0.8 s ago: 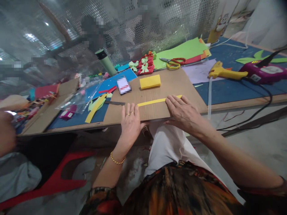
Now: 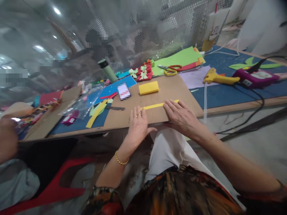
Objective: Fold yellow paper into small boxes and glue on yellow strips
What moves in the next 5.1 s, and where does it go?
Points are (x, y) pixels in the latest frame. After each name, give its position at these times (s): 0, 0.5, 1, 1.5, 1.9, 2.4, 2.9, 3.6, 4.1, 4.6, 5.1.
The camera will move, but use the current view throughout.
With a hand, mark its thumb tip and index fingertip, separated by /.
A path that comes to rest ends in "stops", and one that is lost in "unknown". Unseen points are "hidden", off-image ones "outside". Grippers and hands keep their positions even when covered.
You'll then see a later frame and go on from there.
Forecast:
long narrow yellow paper strip: (158, 105) (158, 105) (158, 105) (158, 105) (158, 105) (158, 105) (158, 105) (166, 114) (175, 103) (180, 77) (160, 82)
left hand: (153, 130)/(142, 109) (169, 125)/(160, 104) (166, 124)/(160, 105) (161, 124)/(159, 105) (157, 124)/(149, 106) (170, 124)/(156, 102) (164, 128)/(157, 106) (153, 120)/(157, 118) (176, 114)/(174, 117) (148, 86)/(147, 84) (148, 90)/(147, 89)
right hand: (164, 121)/(163, 105) (166, 116)/(163, 105) (174, 118)/(174, 102) (161, 125)/(161, 105) (170, 119)/(171, 103) (169, 117)/(170, 102) (171, 117)/(171, 102) (183, 109)/(184, 114) (183, 82)/(174, 93) (159, 61)/(165, 66) (154, 88)/(161, 87)

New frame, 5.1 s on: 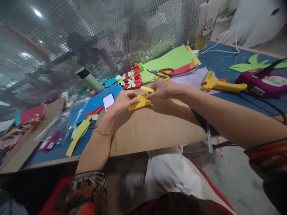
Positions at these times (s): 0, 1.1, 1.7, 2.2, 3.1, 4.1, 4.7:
long narrow yellow paper strip: (152, 90) (153, 98) (154, 94) (156, 86) (152, 89) (155, 92) (157, 91)
small folded yellow paper box: (140, 103) (136, 109) (139, 110) (136, 106) (134, 108) (135, 111) (137, 116)
left hand: (138, 101)/(138, 100) (139, 103)/(138, 107) (142, 102)/(138, 106) (139, 107)/(140, 101) (142, 106)/(140, 100) (142, 107)/(144, 91) (144, 112)/(148, 98)
right hand: (146, 98)/(153, 97) (147, 104)/(153, 105) (147, 100)/(154, 102) (146, 94)/(152, 97) (140, 89)/(150, 96) (144, 102)/(149, 101) (146, 98)/(155, 99)

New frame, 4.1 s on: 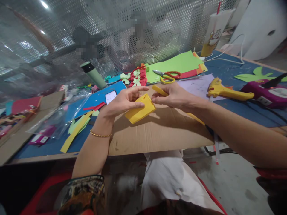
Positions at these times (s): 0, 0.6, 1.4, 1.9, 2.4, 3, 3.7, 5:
long narrow yellow paper strip: (162, 93) (163, 92) (158, 99) (157, 100) (157, 101) (155, 100) (154, 98) (180, 105)
small folded yellow paper box: (140, 109) (141, 115) (141, 116) (140, 117) (140, 117) (140, 115) stops
left hand: (149, 106)/(150, 90) (148, 112)/(153, 99) (148, 110)/(144, 107) (148, 111)/(145, 112) (145, 110)/(151, 107) (146, 110)/(151, 102) (150, 112)/(150, 110) (147, 110)/(152, 109)
right hand: (150, 101)/(155, 101) (152, 98)/(161, 100) (154, 105)/(161, 107) (151, 109)/(153, 112) (152, 111)/(158, 110) (152, 109)/(153, 110) (148, 110)/(156, 104) (171, 101)/(170, 100)

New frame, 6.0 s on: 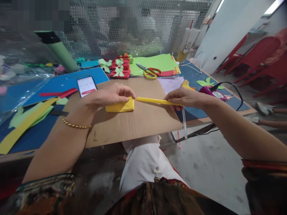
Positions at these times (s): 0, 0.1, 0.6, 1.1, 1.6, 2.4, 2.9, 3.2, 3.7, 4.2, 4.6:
long narrow yellow paper strip: (159, 102) (161, 105) (148, 104) (159, 104) stops
yellow hot glue gun: (187, 86) (187, 86) (187, 86) (187, 86) (193, 84) (172, 91) (150, 98) (147, 99) (145, 98) (147, 98) (147, 97)
right hand: (165, 102)/(165, 107) (165, 100)/(167, 105) (150, 112)/(149, 113) (198, 78)/(195, 82) (194, 88)/(193, 89) (177, 98)/(176, 99) (157, 104)/(160, 105) (155, 104)/(161, 105) (154, 104)/(163, 105) stops

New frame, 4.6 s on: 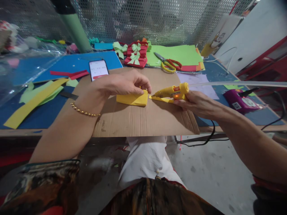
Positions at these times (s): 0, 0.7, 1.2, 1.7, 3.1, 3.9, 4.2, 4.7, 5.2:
long narrow yellow paper strip: (171, 101) (171, 101) (171, 101) (171, 101) (171, 101) (171, 101) (153, 96) (173, 108) (175, 110)
yellow hot glue gun: (173, 91) (172, 91) (173, 91) (172, 92) (194, 82) (197, 90) (205, 90) stops
left hand: (143, 93)/(147, 94) (144, 94)/(148, 95) (143, 94)/(147, 95) (144, 94)/(147, 95) (142, 94)/(146, 95) (142, 93)/(146, 95) (143, 94)/(147, 95) (144, 96)/(146, 90) (145, 96)/(141, 87)
right hand: (169, 101)/(179, 104) (169, 102)/(180, 104) (170, 103)/(180, 106) (169, 102)/(178, 105) (191, 92)/(195, 96) (194, 81)/(189, 81) (157, 96)/(159, 95) (157, 98)/(156, 98) (156, 97)/(155, 97)

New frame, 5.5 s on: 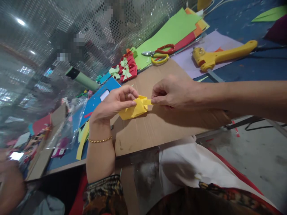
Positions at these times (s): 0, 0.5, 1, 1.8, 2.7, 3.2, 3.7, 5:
long narrow yellow paper strip: (149, 102) (147, 100) (177, 109) (186, 108) (187, 107) (190, 105) (143, 100) (143, 101)
left hand: (142, 104)/(136, 98) (144, 105)/(138, 99) (142, 103)/(135, 98) (142, 103)/(139, 97) (145, 103)/(141, 98) (145, 104)/(142, 98) (146, 105)/(143, 99) (146, 106)/(144, 100)
right hand: (155, 101)/(158, 106) (148, 99)/(156, 104) (143, 95)/(147, 98) (151, 98)/(152, 104) (149, 101)/(150, 107) (149, 102)/(151, 108) stops

